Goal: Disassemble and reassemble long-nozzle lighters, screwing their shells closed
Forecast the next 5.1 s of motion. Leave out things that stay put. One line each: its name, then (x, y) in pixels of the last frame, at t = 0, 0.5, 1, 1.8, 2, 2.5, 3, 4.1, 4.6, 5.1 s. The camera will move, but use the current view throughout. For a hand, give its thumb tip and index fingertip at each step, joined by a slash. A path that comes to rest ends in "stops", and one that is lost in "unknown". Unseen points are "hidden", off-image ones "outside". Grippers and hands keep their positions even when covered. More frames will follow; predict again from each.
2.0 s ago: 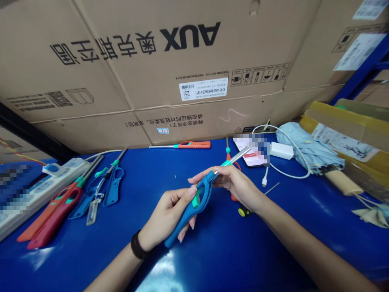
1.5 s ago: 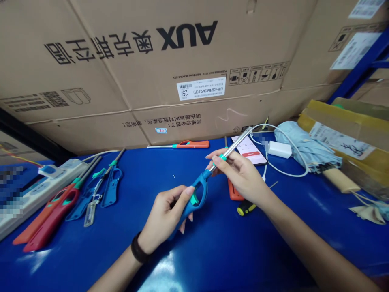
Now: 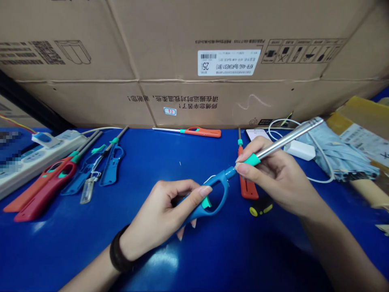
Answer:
blue long-nozzle lighter: (216, 191) (214, 188) (215, 186) (216, 191) (216, 191) (214, 191) (214, 193) (213, 190) (203, 205) (197, 212)
left hand: (212, 191)/(204, 212) (211, 187)/(197, 215) (210, 187)/(195, 213) (211, 190)/(203, 211) (212, 189)/(196, 220) (210, 189)/(198, 215) (209, 192)/(196, 222) (210, 191)/(200, 213) (215, 187)/(215, 203) (213, 190)/(208, 215)
right hand: (237, 163)/(242, 164) (233, 158)/(243, 164) (236, 164)/(240, 161) (232, 158)/(244, 164) (232, 156)/(251, 165) (232, 158)/(247, 164) (236, 164)/(243, 163) (225, 166)/(233, 165) (214, 177)/(224, 173) (207, 179)/(212, 179)

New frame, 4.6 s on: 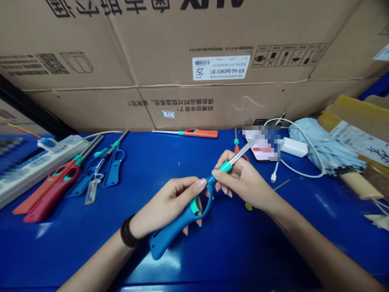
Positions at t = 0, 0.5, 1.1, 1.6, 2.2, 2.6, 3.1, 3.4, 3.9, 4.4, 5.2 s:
blue long-nozzle lighter: (201, 200) (195, 206) (196, 198) (199, 178) (198, 182) (203, 180) (203, 183) (201, 186) (197, 187) (199, 187) (200, 186)
left hand: (210, 183)/(212, 198) (209, 186)/(206, 209) (208, 178)/(211, 195) (193, 170)/(205, 165) (191, 179)/(201, 178) (197, 177)/(201, 177) (193, 174)/(206, 168) (201, 184)/(208, 169) (199, 187)/(201, 180) (202, 190)/(203, 179) (196, 180)/(201, 173)
right hand: (209, 173)/(219, 170) (203, 175)/(209, 176) (206, 172)/(205, 168) (201, 185)/(211, 191) (202, 188)/(211, 196) (205, 168)/(202, 195) (204, 173)/(230, 218) (200, 176)/(223, 223) (197, 177)/(202, 215) (200, 177)/(181, 208) (199, 173)/(212, 224)

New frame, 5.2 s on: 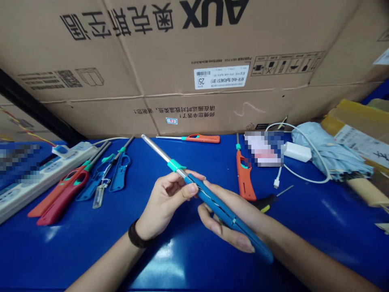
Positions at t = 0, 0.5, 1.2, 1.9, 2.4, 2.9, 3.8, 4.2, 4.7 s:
blue long-nozzle lighter: (202, 191) (189, 188) (192, 183) (197, 186) (190, 188) (189, 191) (195, 189) (197, 189) (201, 192)
left hand: (197, 186)/(203, 179) (191, 170)/(180, 180) (182, 173)/(193, 167) (194, 178)/(193, 175) (183, 169)/(188, 163) (184, 172)/(189, 172) (176, 184)/(191, 169) (191, 181)/(198, 177) (198, 184)/(198, 184)
right hand: (201, 179)/(214, 230) (193, 190)/(191, 204) (204, 182)/(209, 224) (198, 189)/(194, 206) (194, 194)/(194, 210) (193, 199)/(195, 213) (197, 198)/(197, 215) (195, 194)/(195, 210) (198, 193)/(187, 185)

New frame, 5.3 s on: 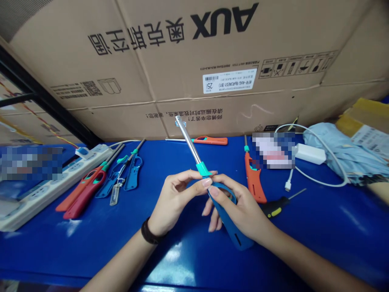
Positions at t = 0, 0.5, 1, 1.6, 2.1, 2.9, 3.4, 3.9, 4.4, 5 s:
blue long-nozzle lighter: (216, 191) (214, 192) (211, 188) (214, 194) (215, 191) (226, 180) (217, 179) (217, 180) (216, 187) (221, 185)
left hand: (210, 181)/(212, 179) (202, 172)/(205, 170) (203, 174)/(202, 173) (201, 175)/(204, 173) (205, 178)/(207, 173) (233, 208)/(231, 198) (209, 172)/(223, 202) (224, 188)/(225, 202) (221, 182)/(227, 199) (229, 198)/(221, 208)
right hand: (209, 188)/(203, 185) (205, 190)/(199, 187) (206, 191)/(201, 190) (207, 191)/(201, 200) (207, 189)/(201, 196) (221, 170)/(215, 168) (228, 160)/(216, 157) (223, 167)/(224, 167) (220, 170)/(217, 169) (242, 148)/(232, 149)

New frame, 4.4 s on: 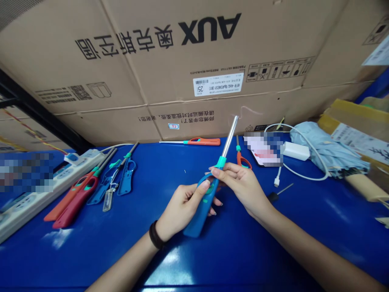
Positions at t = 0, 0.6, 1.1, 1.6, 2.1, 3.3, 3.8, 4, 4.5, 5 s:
blue long-nozzle lighter: (208, 187) (214, 185) (210, 193) (207, 187) (202, 205) (194, 207) (191, 212) (191, 212) (188, 217) (185, 218)
left hand: (213, 182)/(220, 198) (222, 197)/(215, 207) (210, 183)/(214, 201) (209, 191)/(210, 197) (203, 186)/(205, 197) (182, 220)/(182, 208) unknown
right hand: (212, 170)/(210, 169) (232, 149)/(224, 150) (225, 157)/(219, 151) (202, 189)/(211, 173) (207, 200)/(204, 180) (200, 200)/(205, 183) (202, 190)/(208, 186) (208, 187)/(211, 187) (205, 199)/(216, 193) (194, 213)/(208, 200)

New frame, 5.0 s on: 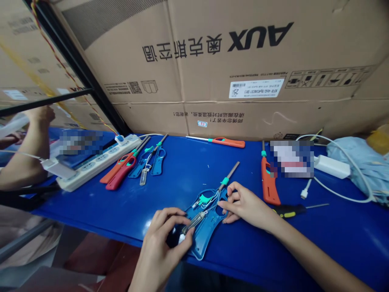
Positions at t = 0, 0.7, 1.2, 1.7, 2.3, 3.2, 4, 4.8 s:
blue long-nozzle lighter: (207, 204) (206, 204) (205, 204) (203, 204) (194, 209) (194, 213) stops
left hand: (191, 230)/(189, 225) (191, 231)/(192, 224) (188, 211)/(187, 209) (182, 224)/(180, 217) (182, 238)/(180, 222) (177, 236)/(179, 226) (174, 225)/(173, 222) (174, 218)/(172, 227)
right hand: (215, 202)/(228, 193) (219, 206)/(216, 198) (215, 207)/(215, 197) (214, 205)/(210, 198) (193, 219)/(188, 216) (203, 213)/(195, 208) (202, 213)/(195, 206) (201, 213)/(192, 208)

